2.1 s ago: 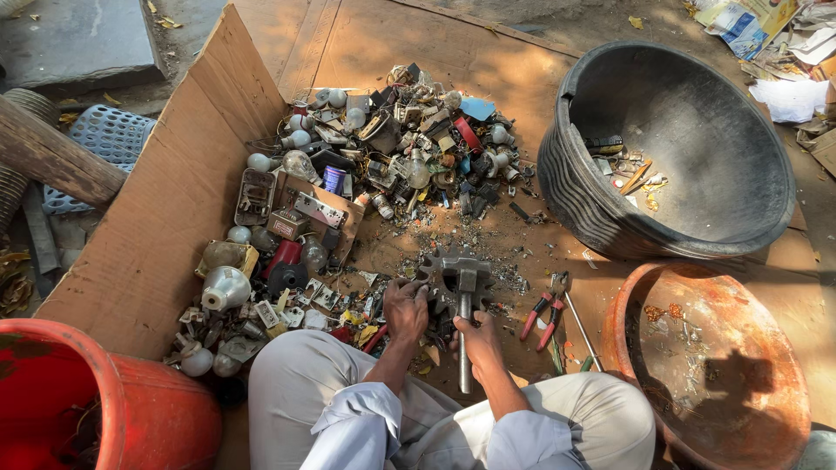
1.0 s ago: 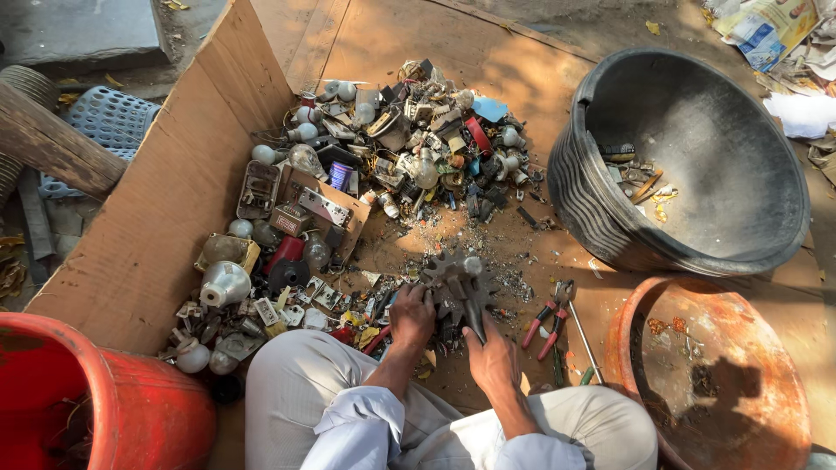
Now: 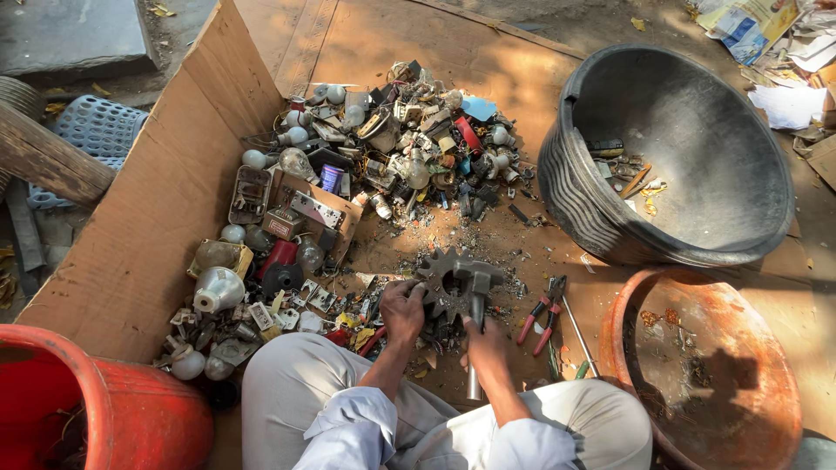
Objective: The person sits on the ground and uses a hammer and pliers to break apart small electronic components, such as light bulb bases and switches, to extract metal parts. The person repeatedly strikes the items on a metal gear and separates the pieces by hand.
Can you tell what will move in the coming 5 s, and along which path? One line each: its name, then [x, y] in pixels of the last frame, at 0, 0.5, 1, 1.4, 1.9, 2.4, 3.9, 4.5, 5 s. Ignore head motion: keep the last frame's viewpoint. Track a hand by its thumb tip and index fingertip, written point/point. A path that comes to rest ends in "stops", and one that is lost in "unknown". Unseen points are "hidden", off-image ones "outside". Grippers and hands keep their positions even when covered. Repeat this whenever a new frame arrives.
steel hammer: [477, 308] [475, 304] [475, 304] [478, 308] [475, 297] [456, 301] [491, 292] stops
small dark metal electrical component: [421, 286] [423, 292] [416, 294] [422, 294] [419, 289] [419, 290] [418, 277] [423, 286] [464, 322]
left hand: [420, 288]/[418, 287] [417, 289]/[417, 285] [419, 295]/[417, 295] [421, 294]/[419, 298] [418, 289]/[416, 299] [418, 289]/[416, 297] [409, 260]/[414, 264] [423, 274]/[427, 278] [458, 316]/[466, 316]
right hand: [467, 320]/[468, 329] [437, 291]/[436, 281] [588, 293]/[589, 291] [475, 330]/[495, 316] [475, 330]/[486, 303] [470, 328]/[478, 302] [429, 277]/[431, 269] [603, 298]/[604, 296] [474, 322]/[470, 313]

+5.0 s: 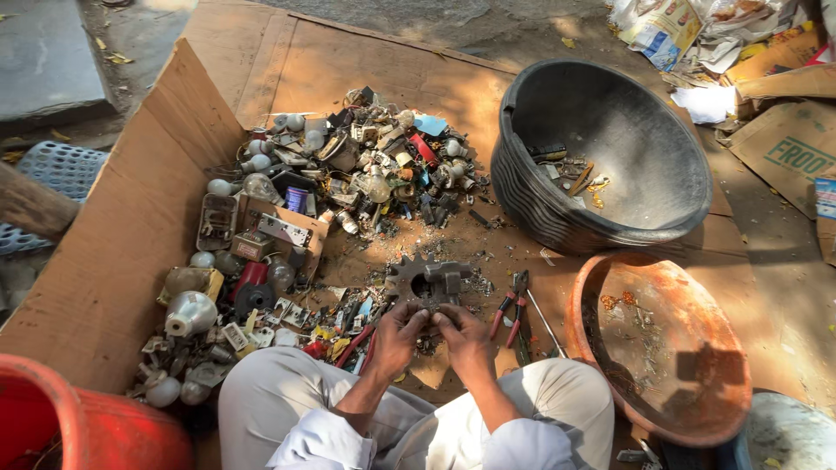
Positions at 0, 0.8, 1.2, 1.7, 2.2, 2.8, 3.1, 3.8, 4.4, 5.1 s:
small dark metal electrical component: [430, 317] [426, 333] [422, 336] hidden hidden hidden hidden hidden hidden hidden
left hand: [424, 312]/[431, 312] [406, 323]/[411, 323] [412, 328]/[416, 330] [356, 302]/[357, 308] [340, 291]/[332, 291] [357, 280]/[350, 282] [353, 278]/[348, 280] [290, 274]/[284, 274] [263, 277]/[270, 271] [381, 286]/[378, 279]
right hand: [440, 317]/[436, 309] [438, 331]/[438, 323] [435, 330]/[431, 324] [569, 301]/[568, 304] [399, 317]/[398, 310] [368, 268]/[364, 262] [386, 237]/[389, 227] [359, 228]/[365, 230] [326, 284]/[323, 279] [436, 292]/[443, 274]

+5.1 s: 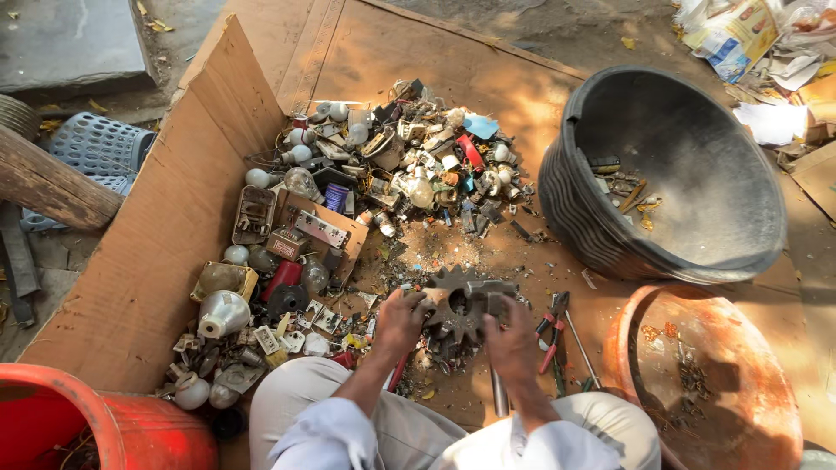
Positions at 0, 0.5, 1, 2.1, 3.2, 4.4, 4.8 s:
steel hammer: [494, 319] [490, 319] [474, 302] [473, 308] [473, 320] stops
small grey switch part: [426, 299] [437, 297] [435, 292] [433, 296] [447, 299] [453, 333] [460, 332]
left hand: [427, 300]/[424, 291] [439, 298]/[435, 281] [434, 296]/[432, 288] [433, 297]/[431, 288] [446, 299]/[447, 296] [449, 328]/[449, 329] [457, 334]/[456, 334]
right hand: [487, 314]/[497, 296] [481, 331]/[481, 332] [472, 338]/[489, 309] [471, 339]/[489, 309] [469, 328]/[484, 314] [460, 337]/[452, 332] [463, 332]/[460, 333]

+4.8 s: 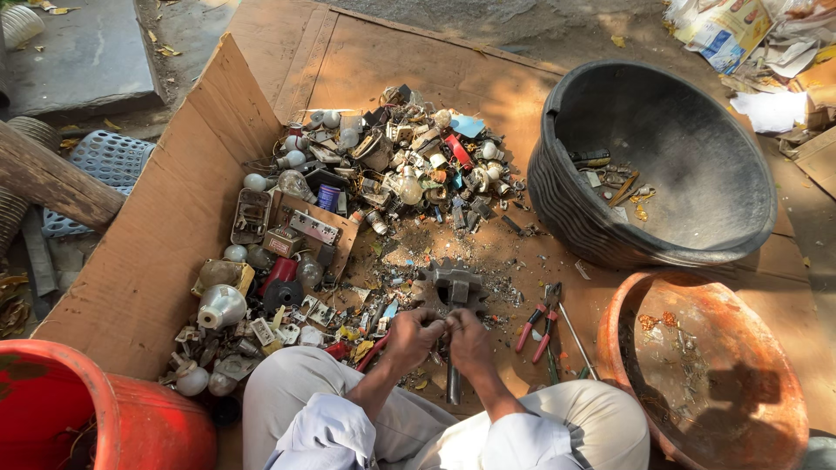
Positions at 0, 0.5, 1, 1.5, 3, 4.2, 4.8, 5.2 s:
small grey switch part: [447, 321] [440, 316] [419, 294] [422, 285] [407, 282] hidden hidden hidden
oblong cream electrical component: hidden hidden hidden hidden hidden hidden [427, 325] [442, 315]
left hand: [442, 322]/[443, 323] [435, 320]/[436, 310] [423, 303]/[424, 297] [425, 299]/[421, 295] [405, 285]/[403, 281] [406, 298]/[403, 290] [419, 316]/[420, 301] [436, 317]/[436, 307]
right hand: [451, 322]/[448, 324] [451, 318]/[443, 315] [456, 321]/[470, 317] [456, 332]/[472, 301] [473, 282]/[477, 275] [554, 316]/[548, 322] [493, 331]/[489, 321] [454, 324]/[453, 317]

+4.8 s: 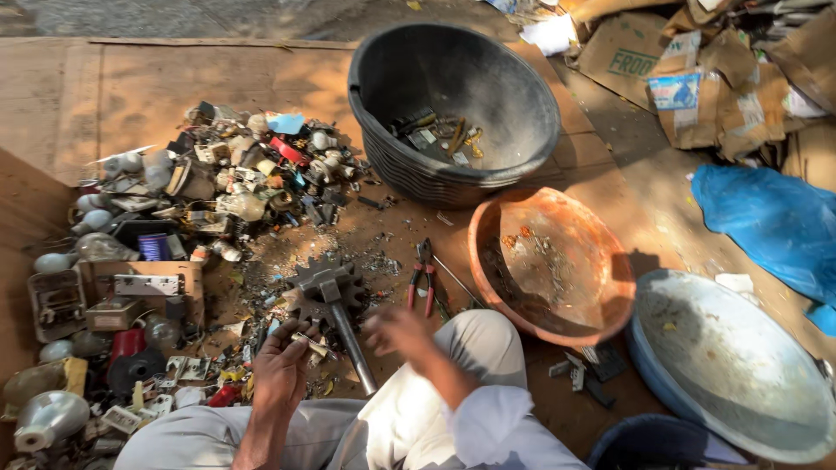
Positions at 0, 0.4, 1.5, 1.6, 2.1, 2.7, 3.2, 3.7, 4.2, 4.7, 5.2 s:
steel hammer: [340, 311] [340, 311] [331, 332] [328, 331] [305, 327] [248, 346] [248, 346] [248, 346] [248, 346] [284, 340] [274, 337]
oblong cream electrical component: [311, 345] [321, 329] [285, 318] [291, 317] hidden hidden hidden [317, 317] [307, 332] [299, 317] [296, 322]
left hand: [299, 340]/[296, 324] [314, 334]/[314, 324] [280, 328]/[275, 319] [288, 326]/[283, 316] [234, 315]/[230, 305] [213, 313]/[208, 307] [226, 312]/[221, 307] [290, 329]/[297, 328] [299, 323]/[306, 335] [294, 335]/[298, 327] [289, 328]/[287, 325]
right hand: [373, 324]/[369, 316] [334, 333]/[332, 326] [330, 353]/[337, 352] [335, 345]/[345, 328] [329, 333]/[325, 325] [318, 349]/[306, 351] [326, 340]/[322, 344] [331, 322]/[330, 318] [327, 331]/[318, 331] [343, 332]/[345, 319] [334, 333]/[330, 347]

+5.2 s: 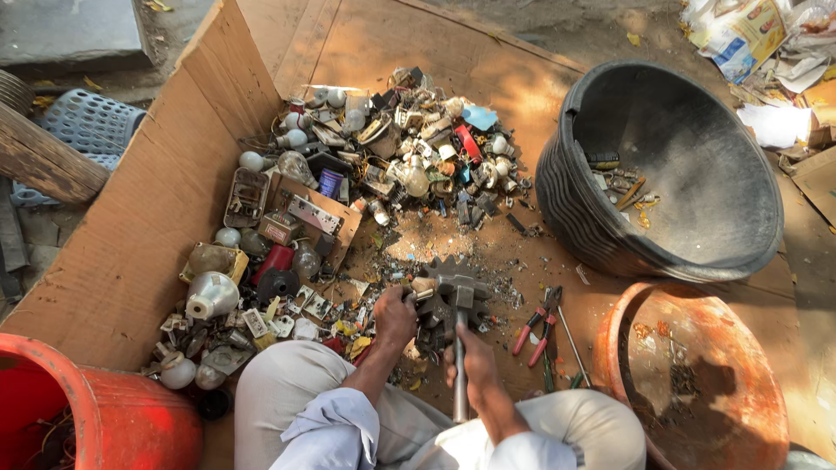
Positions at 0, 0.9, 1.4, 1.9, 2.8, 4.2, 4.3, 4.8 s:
steel hammer: [462, 324] [502, 297] [458, 289] [455, 299] [498, 295] [451, 311] [452, 308] [453, 303]
left hand: [412, 298]/[410, 294] [415, 302]/[412, 298] [413, 304]/[410, 303] [414, 306]/[411, 303] [410, 308]/[413, 306] [411, 314]/[412, 311] [411, 316]/[413, 312] [411, 303]/[411, 301]
right hand: [460, 326]/[448, 336] [493, 325]/[499, 318] [469, 329]/[473, 320] [458, 325]/[467, 334] [485, 325]/[488, 316] [451, 335]/[465, 335] [452, 338]/[463, 336] [453, 329]/[468, 335]

